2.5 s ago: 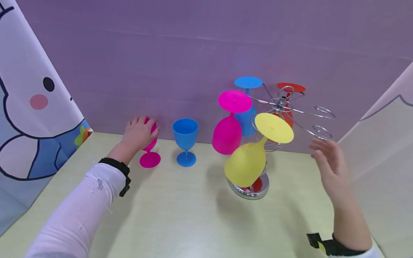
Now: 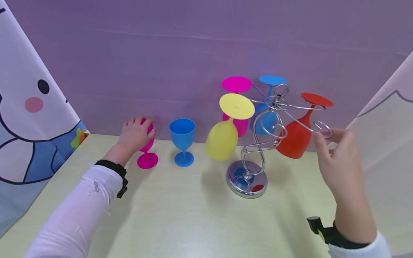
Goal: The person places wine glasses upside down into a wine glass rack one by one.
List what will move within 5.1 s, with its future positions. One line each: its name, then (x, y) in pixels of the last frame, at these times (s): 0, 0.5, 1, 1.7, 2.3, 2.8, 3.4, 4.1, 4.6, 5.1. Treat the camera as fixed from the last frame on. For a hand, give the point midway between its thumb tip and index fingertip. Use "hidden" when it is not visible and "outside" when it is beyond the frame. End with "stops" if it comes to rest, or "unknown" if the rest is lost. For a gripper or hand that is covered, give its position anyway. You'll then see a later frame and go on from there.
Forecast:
pink plastic wine glass: hidden (146, 144) (137, 140) (135, 146) (188, 178) (213, 188) (224, 190) (224, 192) (225, 194) (226, 197)
right hand: (315, 133) (315, 136) (309, 142) (292, 160) (256, 173) (239, 183) (226, 192) (220, 190) (218, 195) (217, 198)

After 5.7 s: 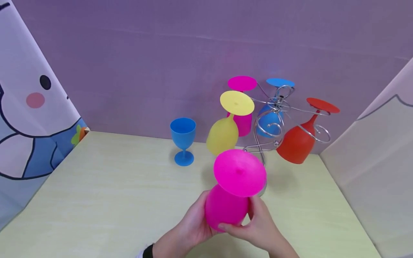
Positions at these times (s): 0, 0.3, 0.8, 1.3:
pink plastic wine glass: (231, 196) (240, 193) (282, 161) (290, 148)
left hand: (222, 186) (218, 179) (178, 127) (189, 109)
right hand: (222, 197) (231, 193) (268, 165) (278, 148)

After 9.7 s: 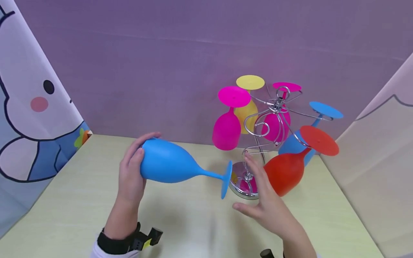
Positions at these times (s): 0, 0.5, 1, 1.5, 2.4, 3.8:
blue plastic wine glass: (177, 164) (192, 178) (207, 180) (213, 165) (219, 170) (251, 154)
left hand: (152, 140) (166, 145) (190, 151) (197, 158) (207, 163) (158, 146)
right hand: (234, 177) (228, 180) (221, 193) (218, 170) (215, 170) (244, 157)

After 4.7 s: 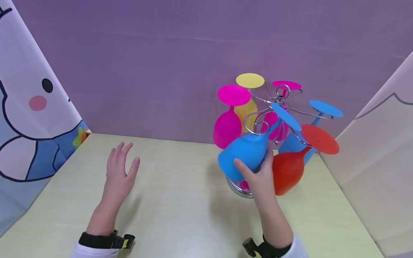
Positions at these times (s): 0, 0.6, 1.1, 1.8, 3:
blue plastic wine glass: (250, 149) (237, 146) (238, 152) hidden (240, 154)
right hand: (247, 148) (235, 146) (233, 153) unknown

